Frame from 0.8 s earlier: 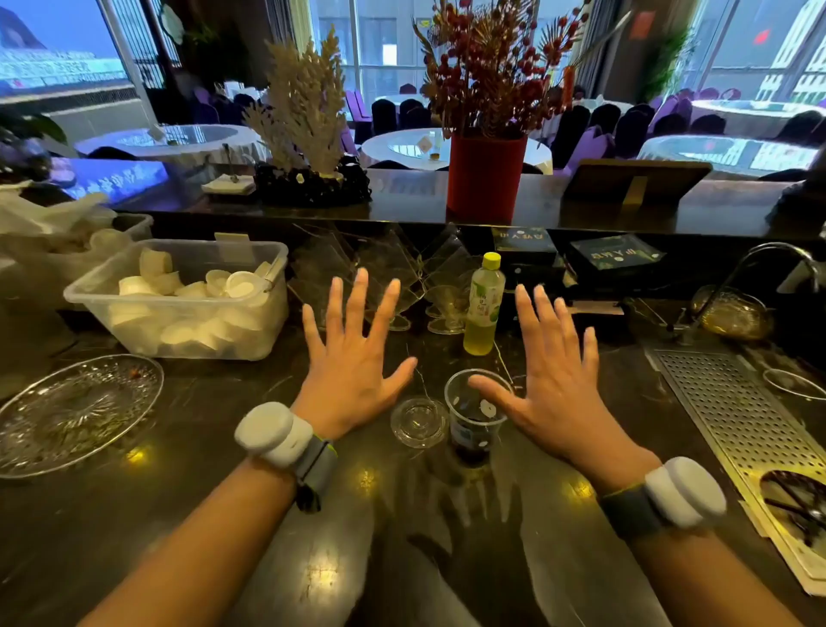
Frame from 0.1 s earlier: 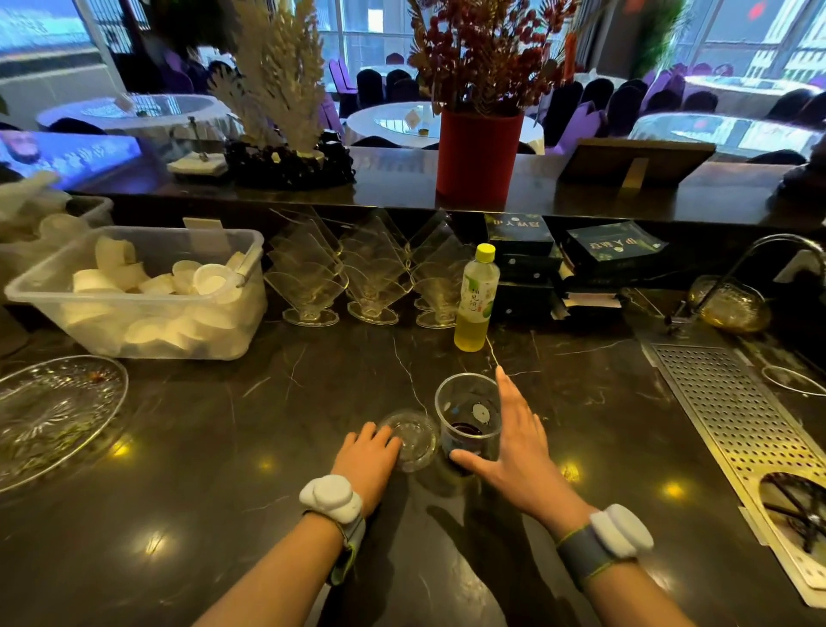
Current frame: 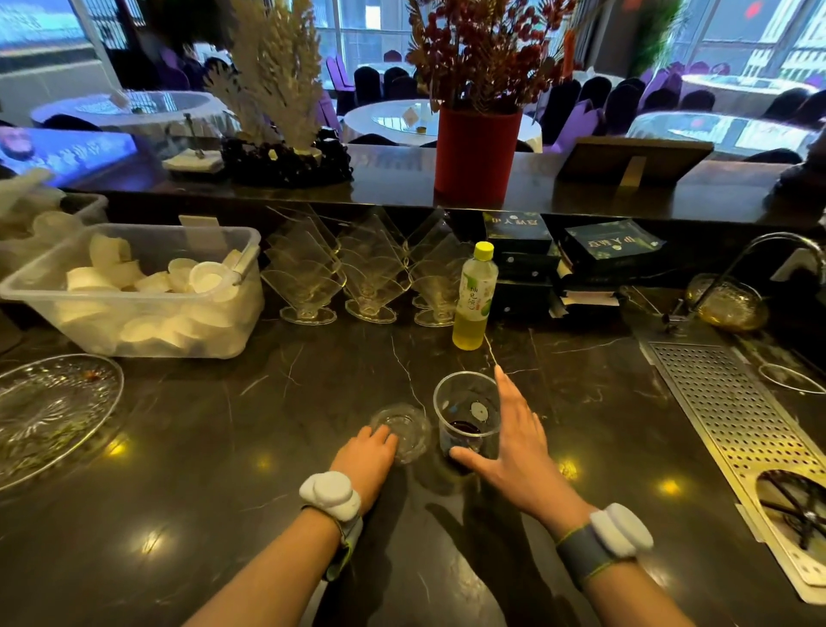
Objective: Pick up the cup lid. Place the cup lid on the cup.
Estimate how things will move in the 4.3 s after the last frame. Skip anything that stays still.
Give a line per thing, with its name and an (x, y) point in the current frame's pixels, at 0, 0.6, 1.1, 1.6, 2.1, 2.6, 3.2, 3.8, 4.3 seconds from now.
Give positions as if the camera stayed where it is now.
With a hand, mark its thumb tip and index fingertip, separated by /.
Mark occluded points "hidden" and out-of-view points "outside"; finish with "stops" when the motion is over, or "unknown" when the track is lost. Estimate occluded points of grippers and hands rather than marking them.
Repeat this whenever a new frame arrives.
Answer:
clear plastic cup lid: (400, 433) (400, 433) (403, 424) (398, 414) (378, 399) (412, 342) (469, 404) stops
left hand: (379, 479)/(383, 454) (353, 461)/(362, 438) (420, 453)/(388, 395) (410, 429)/(400, 411) (390, 421)/(384, 403) (390, 358)/(386, 357) (446, 407)/(430, 401) (450, 404)/(438, 402) (447, 404)/(438, 401)
right hand: (448, 447)/(498, 363) (456, 456)/(501, 367) (458, 453)/(512, 364) (459, 447)/(506, 360) (454, 442)/(505, 364) (446, 444)/(482, 380) (442, 448)/(483, 381) (490, 418)/(487, 393) (503, 396)/(487, 401)

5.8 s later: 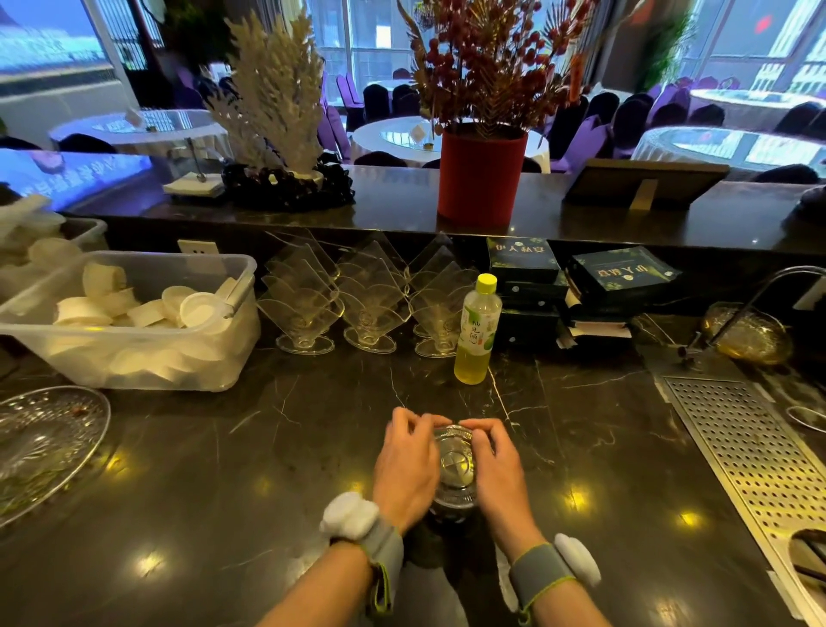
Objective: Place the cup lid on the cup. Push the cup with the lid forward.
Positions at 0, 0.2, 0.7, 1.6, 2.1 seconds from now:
clear plastic cup lid: (454, 464) (466, 450) (455, 466) (470, 366) (466, 366)
clear plastic cup with dark drink: (453, 481) (466, 467) (453, 481) (469, 377) (465, 380)
left hand: (437, 425)/(448, 414) (467, 458)/(458, 423) (416, 442)/(426, 422) (489, 408)/(464, 368) (455, 410)/(433, 374)
right hand: (474, 433)/(456, 428) (474, 433)/(457, 427) (507, 428)/(478, 423) (529, 446)/(513, 443) (528, 425)/(511, 422)

